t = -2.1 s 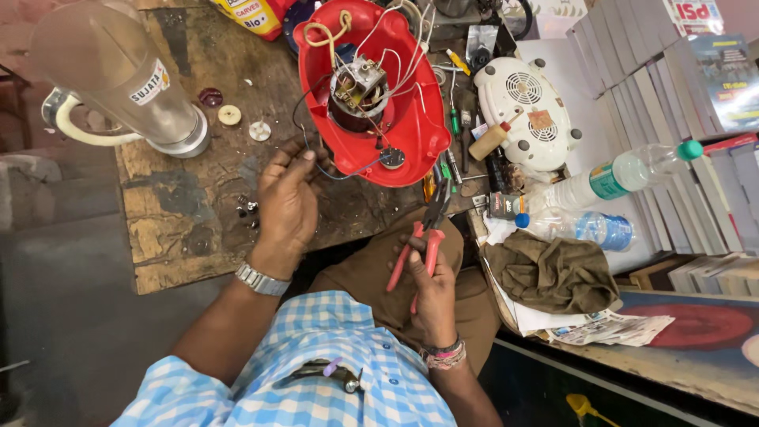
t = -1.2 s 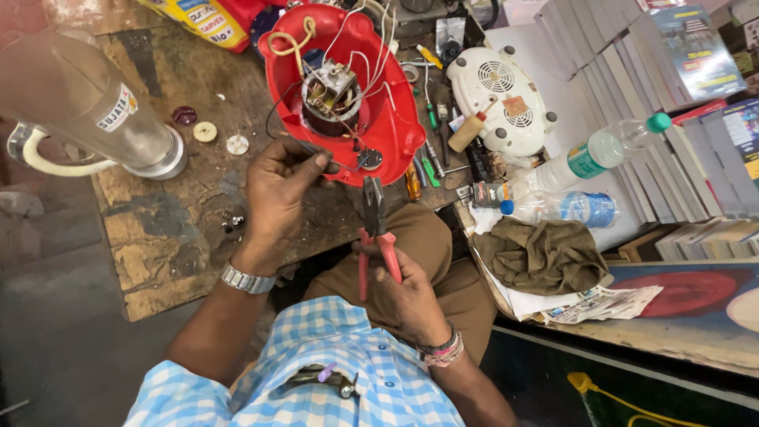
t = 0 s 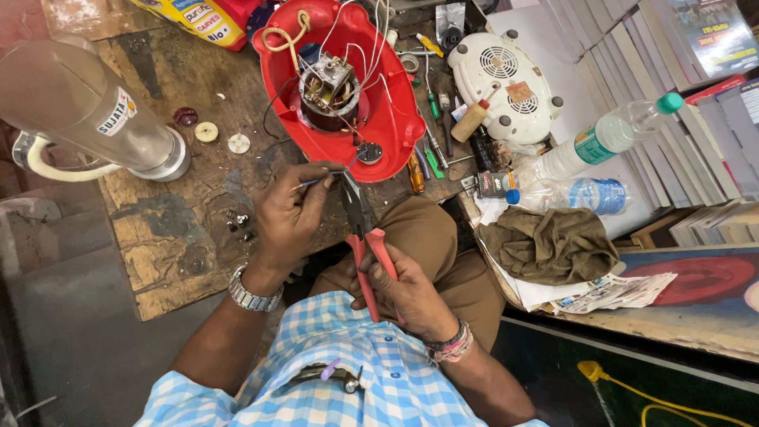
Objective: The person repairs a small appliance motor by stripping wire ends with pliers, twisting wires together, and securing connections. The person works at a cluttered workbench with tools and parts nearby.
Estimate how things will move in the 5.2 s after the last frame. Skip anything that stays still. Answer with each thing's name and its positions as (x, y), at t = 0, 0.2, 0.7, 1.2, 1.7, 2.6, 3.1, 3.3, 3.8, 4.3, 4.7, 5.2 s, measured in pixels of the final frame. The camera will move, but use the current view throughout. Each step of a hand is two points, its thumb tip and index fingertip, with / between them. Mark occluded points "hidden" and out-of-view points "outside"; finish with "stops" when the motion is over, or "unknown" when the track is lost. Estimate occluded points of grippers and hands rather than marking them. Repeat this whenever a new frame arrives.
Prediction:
red-handled pliers: (363, 234) (359, 233) (364, 233) (356, 227) (345, 229) (345, 234) stops
thin blue wire: (326, 177) (323, 178) (320, 180) (329, 155) (309, 155) (314, 179) stops
left hand: (326, 177)/(324, 172) (325, 179)/(323, 174) (340, 175)/(348, 164) (327, 134)/(334, 144) (305, 153)/(316, 146) (309, 191)/(310, 179) (311, 187)/(308, 175) (312, 182)/(312, 173) (315, 183)/(311, 173) stops
right hand: (375, 266)/(362, 264) (373, 266)/(359, 265) (363, 263)/(361, 268) (358, 257)/(347, 250) (355, 261)/(340, 254) (353, 261)/(339, 258) (346, 266)/(348, 268) (347, 260)/(346, 263) (346, 268)/(336, 255) (343, 268)/(339, 268) (350, 266)/(337, 258) (348, 272)/(337, 262)

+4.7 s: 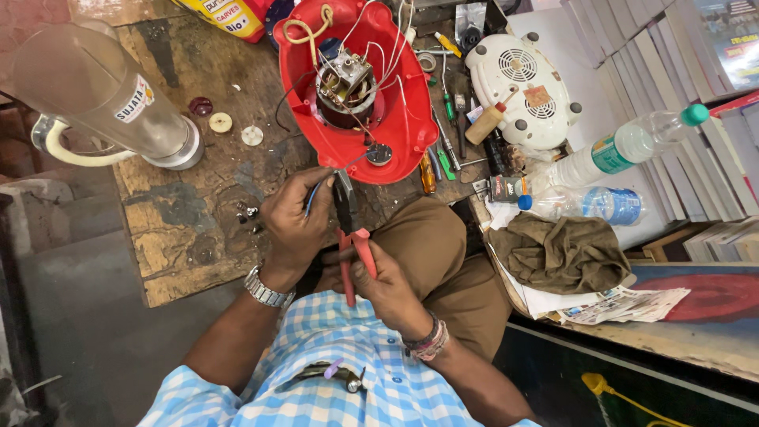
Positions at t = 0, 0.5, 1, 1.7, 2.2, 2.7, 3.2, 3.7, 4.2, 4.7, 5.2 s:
red-handled pliers: (350, 231) (350, 233) (352, 232) (353, 231) (354, 232) (353, 233) (362, 231) (362, 236) (406, 210) (332, 234) (336, 218)
thin blue wire: (324, 178) (324, 179) (316, 169) (320, 169) (320, 171) (313, 170) (317, 166) (314, 168) (307, 162) (300, 155) (308, 152)
left hand: (329, 179)/(325, 169) (329, 180)/(326, 168) (324, 162)/(332, 158) (326, 173)/(333, 163) (327, 175)/(333, 164) (326, 172)/(335, 166) (327, 168)/(336, 165) (331, 170)/(339, 167) (321, 159)/(330, 160) (312, 158)/(316, 154) (330, 156)/(335, 152)
right hand: (356, 264)/(344, 256) (354, 270)/(343, 259) (357, 263)/(356, 266) (361, 263)/(349, 260) (356, 267)/(347, 260) (365, 261)/(360, 269) (393, 256)/(368, 264) (390, 262)/(357, 257) (421, 244)/(391, 214) (332, 249)/(327, 219) (346, 211)/(345, 197)

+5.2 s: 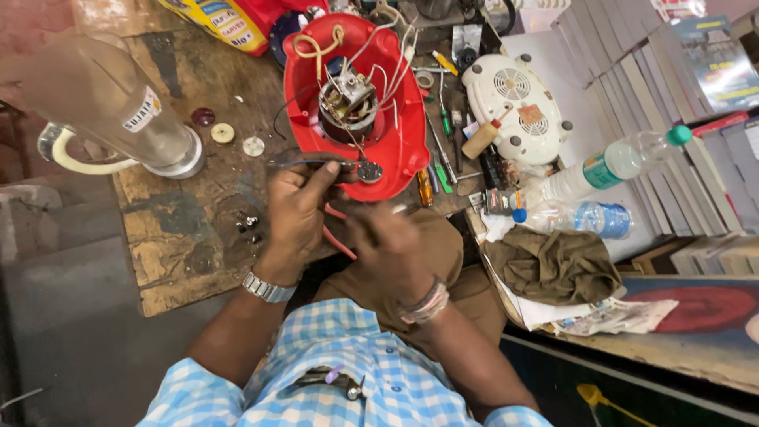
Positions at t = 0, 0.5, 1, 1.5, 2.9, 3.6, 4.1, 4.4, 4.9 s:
thin blue wire: (312, 161) (307, 151) (321, 156) (335, 161) hidden hidden hidden hidden hidden
round black rotary switch: (369, 172) (360, 161) (358, 159) (357, 158) (371, 162) (368, 168) (365, 171) (368, 167) (371, 167)
left hand: (334, 165)/(339, 161) (329, 157)/(333, 151) (338, 165)/(339, 144) (347, 161)/(350, 156) (376, 183)/(377, 167) (349, 177)/(350, 174) (357, 168)/(361, 165) (363, 180)/(364, 165) (363, 189)/(367, 174)
right hand: (348, 220)/(347, 206) (354, 166)/(352, 149) (355, 167)/(351, 151) (364, 162)/(362, 148) (387, 184)/(391, 171) (358, 218)/(354, 201) (377, 172)/(373, 155) (380, 187)/(375, 162) (392, 188)/(392, 163)

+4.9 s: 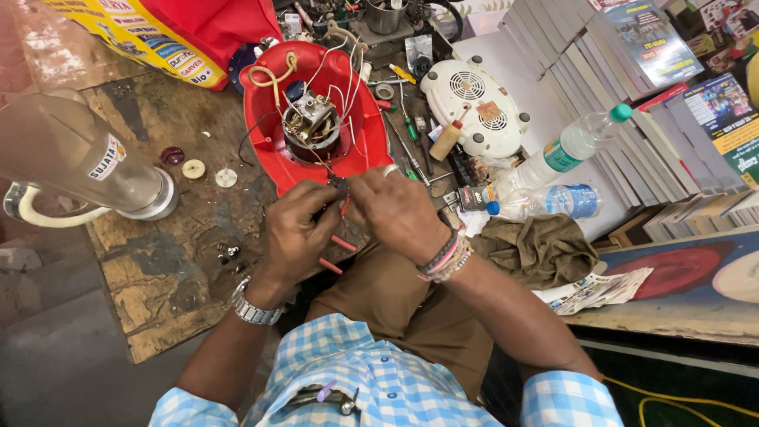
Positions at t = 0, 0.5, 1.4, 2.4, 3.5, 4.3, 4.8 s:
thin blue wire: hidden (302, 174) (290, 178) (334, 203) hidden hidden (355, 195)
left hand: (335, 206)/(336, 192) (285, 188)/(282, 176) (296, 199)/(301, 191) (326, 208)/(327, 198) (319, 212)/(329, 200) (335, 197)/(330, 188) (343, 199)/(338, 189)
right hand: (363, 202)/(358, 178) (330, 240)/(331, 229) (315, 214)/(322, 208) (361, 202)/(350, 188) (347, 215)/(339, 190) (361, 187)/(355, 173) (369, 184)/(356, 180)

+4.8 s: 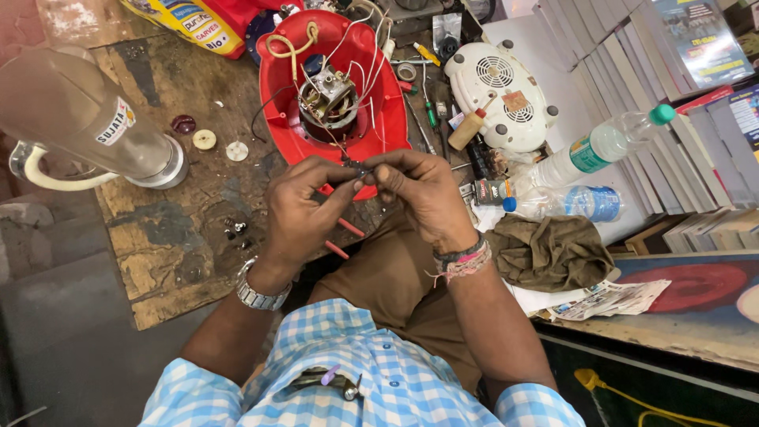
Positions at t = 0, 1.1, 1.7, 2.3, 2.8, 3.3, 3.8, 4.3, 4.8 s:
thin blue wire: (370, 180) (299, 127) (300, 129) (299, 132) (302, 178) (325, 175) hidden hidden hidden
round black rotary switch: (363, 173) (350, 170) hidden hidden hidden hidden (345, 177) (348, 168) (349, 167)
left hand: (357, 184)/(353, 173) (297, 136)/(301, 139) (302, 140)/(307, 140) (317, 149)/(325, 151) (319, 171)/(317, 159) (314, 176)/(318, 172) (336, 179)/(337, 171) (343, 179)/(341, 171) (345, 178)/(341, 169)
right hand: (385, 170)/(371, 164) (323, 168)/(330, 160) (336, 168)/(339, 161) (336, 162)/(340, 151) (338, 166)/(340, 156) (337, 174)/(337, 165) (353, 180)/(348, 166) (359, 184)/(352, 166) (360, 186)/(352, 166)

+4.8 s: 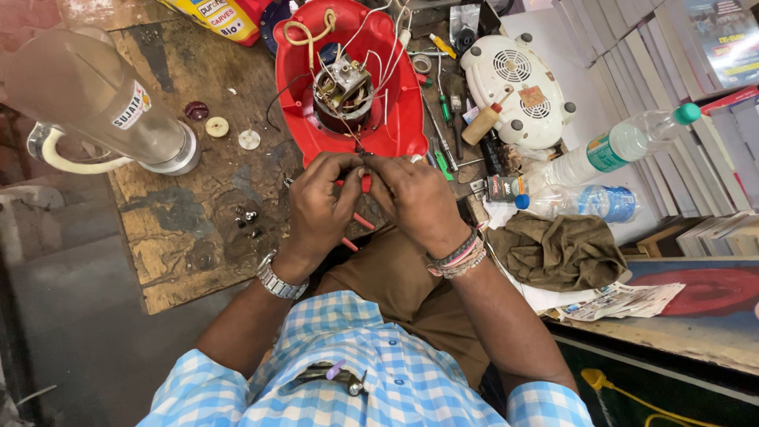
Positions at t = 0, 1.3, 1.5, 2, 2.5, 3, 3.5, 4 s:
thin blue wire: hidden (335, 158) (319, 163) (311, 168) (302, 173) (299, 168) (296, 162) hidden
left hand: (359, 170)/(356, 161) (318, 161)/(312, 156) (308, 160)/(300, 156) (306, 167)/(301, 161) (316, 174)/(304, 160) (311, 177)/(301, 175) (285, 200)/(268, 185) (390, 244)/(390, 229)
right hand: (374, 179)/(367, 158) (342, 242)/(338, 228) (340, 195)/(333, 165) (328, 174)/(325, 165) (326, 171)/(326, 163) (326, 173)/(323, 163) (483, 280)/(502, 266) outside

